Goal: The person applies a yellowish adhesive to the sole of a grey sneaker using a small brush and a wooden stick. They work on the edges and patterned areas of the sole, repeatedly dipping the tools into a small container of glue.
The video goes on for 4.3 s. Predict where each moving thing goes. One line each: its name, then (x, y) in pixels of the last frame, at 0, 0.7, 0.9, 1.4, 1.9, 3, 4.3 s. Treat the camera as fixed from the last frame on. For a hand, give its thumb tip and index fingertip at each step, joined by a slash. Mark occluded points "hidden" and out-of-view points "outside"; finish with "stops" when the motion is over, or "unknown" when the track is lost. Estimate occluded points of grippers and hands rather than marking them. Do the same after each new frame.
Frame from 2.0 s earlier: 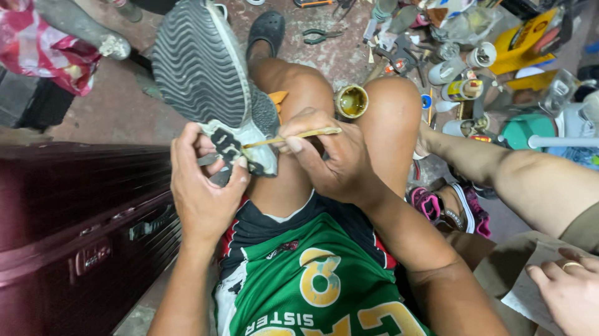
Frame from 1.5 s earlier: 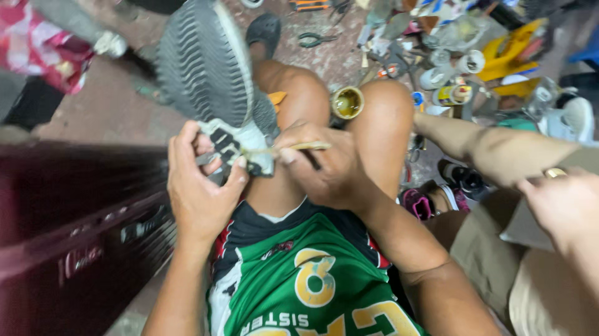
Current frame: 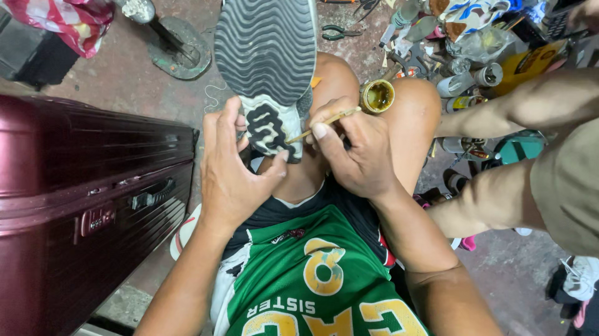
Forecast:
grey sneaker with wavy sole: (266, 77) (276, 76) (275, 77) (271, 76) (278, 76) (268, 72) (274, 65)
thin wooden glue stick: (323, 124) (342, 109) (345, 105) (336, 127) (341, 123) (333, 133) (332, 138)
left hand: (284, 155)/(236, 94) (296, 150)/(240, 89) (296, 151)/(238, 91) (293, 146)/(233, 87) (296, 147)/(237, 86) (291, 144)/(237, 82) (290, 149)/(239, 85)
right hand: (318, 124)/(315, 126) (343, 106)/(342, 106) (341, 104)/(339, 109) (332, 124)/(332, 121) (338, 122)/(337, 119) (335, 134)/(332, 129) (332, 134)/(329, 131)

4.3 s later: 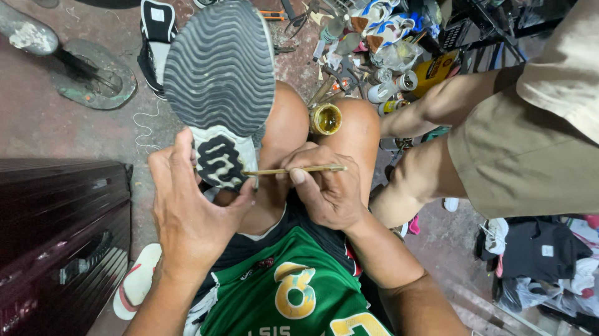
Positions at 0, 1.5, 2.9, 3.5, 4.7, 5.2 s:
grey sneaker with wavy sole: (222, 101) (217, 103) (277, 90) (265, 92) (252, 100) (256, 96)
thin wooden glue stick: (295, 170) (407, 131) (369, 147) (351, 151) (324, 154) (323, 139)
left hand: (251, 184)/(185, 126) (252, 186)/(186, 119) (284, 146)/(237, 123) (270, 149)/(229, 123) (254, 153)/(222, 120) (276, 179)/(223, 113)
right hand: (294, 166)/(290, 164) (409, 128)/(404, 125) (382, 149)/(374, 143) (360, 153)/(356, 145) (323, 151)/(322, 147) (331, 137)/(325, 132)

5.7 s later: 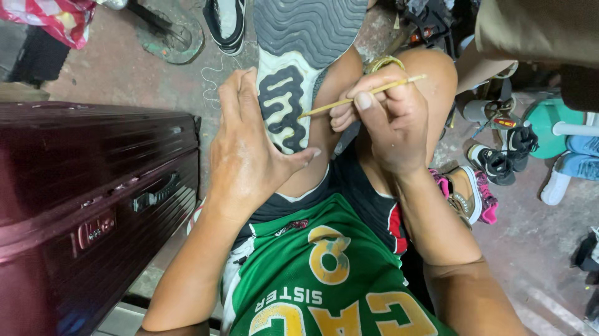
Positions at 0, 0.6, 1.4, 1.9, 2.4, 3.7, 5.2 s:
thin wooden glue stick: (362, 95) (365, 88) (379, 69) (369, 84) (368, 87) (414, 104) (394, 114)
left hand: (313, 155)/(251, 67) (312, 152)/(251, 64) (307, 156)/(247, 64) (312, 157)/(257, 63) (311, 153)/(255, 61) (310, 147)/(241, 69) (284, 120)/(266, 86)
right hand: (364, 95)/(359, 94) (367, 86)/(362, 83) (379, 68)/(374, 72) (384, 78)/(377, 77) (370, 88)/(366, 84) (439, 105)/(431, 99) (421, 117)/(408, 112)

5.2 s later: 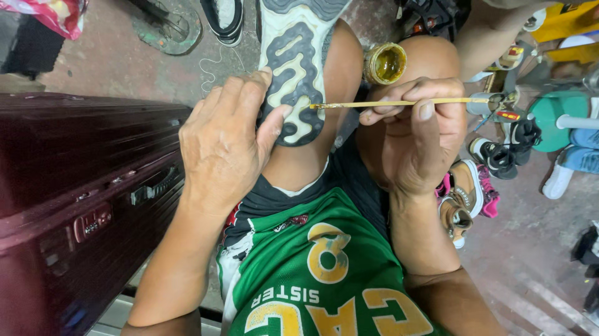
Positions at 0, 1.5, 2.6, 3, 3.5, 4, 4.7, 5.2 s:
grey sneaker with wavy sole: (297, 39) (299, 35) (303, 43) (295, 46) (292, 53) (285, 50) (266, 52) (266, 52)
thin wooden glue stick: (400, 103) (403, 102) (398, 104) (395, 104) (393, 107) (393, 109) (391, 110) (389, 117)
left hand: (285, 110)/(267, 74) (276, 103)/(276, 63) (273, 113)/(260, 85) (267, 111)/(253, 81) (276, 133)/(257, 91) (267, 131)/(251, 100) (280, 149)/(252, 121) (283, 146)/(255, 117)
right hand: (429, 106)/(414, 101) (428, 106)/(414, 100) (423, 107)/(409, 102) (420, 106)/(406, 101) (419, 110)/(406, 105) (418, 111)/(405, 107) (416, 112)/(404, 108) (411, 120)/(400, 114)

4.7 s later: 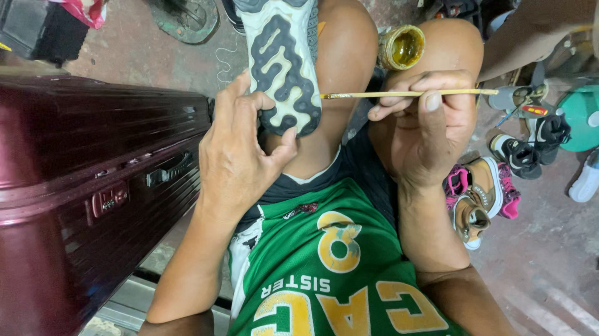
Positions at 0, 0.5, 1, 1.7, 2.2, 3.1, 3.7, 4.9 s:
grey sneaker with wavy sole: (281, 32) (281, 31) (286, 26) (287, 27) (322, 18) (331, 1) (322, 0) outside
thin wooden glue stick: (408, 93) (406, 101) (401, 100) (398, 102) (415, 85) (423, 59) (421, 60) (434, 74)
left hand: (292, 132)/(265, 102) (296, 130)/(268, 99) (299, 129)/(273, 96) (301, 132)/(278, 100) (315, 133)/(292, 92) (306, 115)/(301, 92) (298, 114)/(290, 92) (305, 115)/(289, 104)
right hand: (435, 95)/(422, 92) (429, 103)/(418, 98) (424, 102)/(413, 96) (421, 105)/(411, 98) (439, 88)/(429, 80) (452, 60)/(444, 51) (449, 62)/(441, 52) (465, 78)/(456, 68)

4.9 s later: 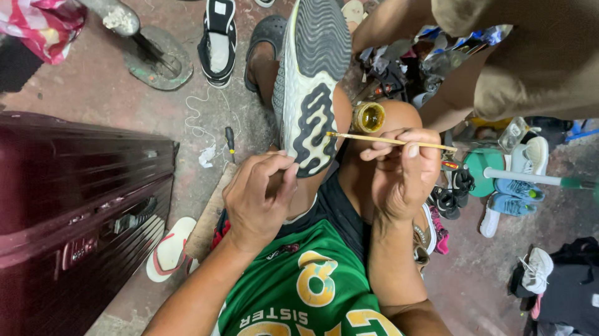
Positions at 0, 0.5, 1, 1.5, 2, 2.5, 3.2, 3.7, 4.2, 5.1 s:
grey sneaker with wavy sole: (311, 82) (312, 85) (300, 93) (294, 91) (279, 89) (285, 89) (292, 94) (273, 104) (265, 104) (283, 88)
thin wooden glue stick: (392, 141) (403, 141) (405, 146) (396, 148) (397, 153) (376, 163) (465, 171) hidden hidden hidden
left hand: (294, 167)/(285, 158) (293, 168)/(298, 148) (297, 181)/(297, 152) (299, 179)/(293, 148) (302, 161)/(281, 135) (302, 143)/(288, 121) (296, 139)/(278, 127) (272, 140)/(254, 125) (265, 134)/(246, 120) (294, 147)/(274, 131)
right hand: (414, 146)/(407, 138) (424, 147)/(414, 142) (428, 151)/(417, 146) (418, 154)/(408, 149) (418, 158)/(408, 152) (388, 166)/(386, 160) (485, 179)/(472, 174) (397, 167)/(406, 163) (347, 185)/(348, 182) (360, 180)/(385, 179)

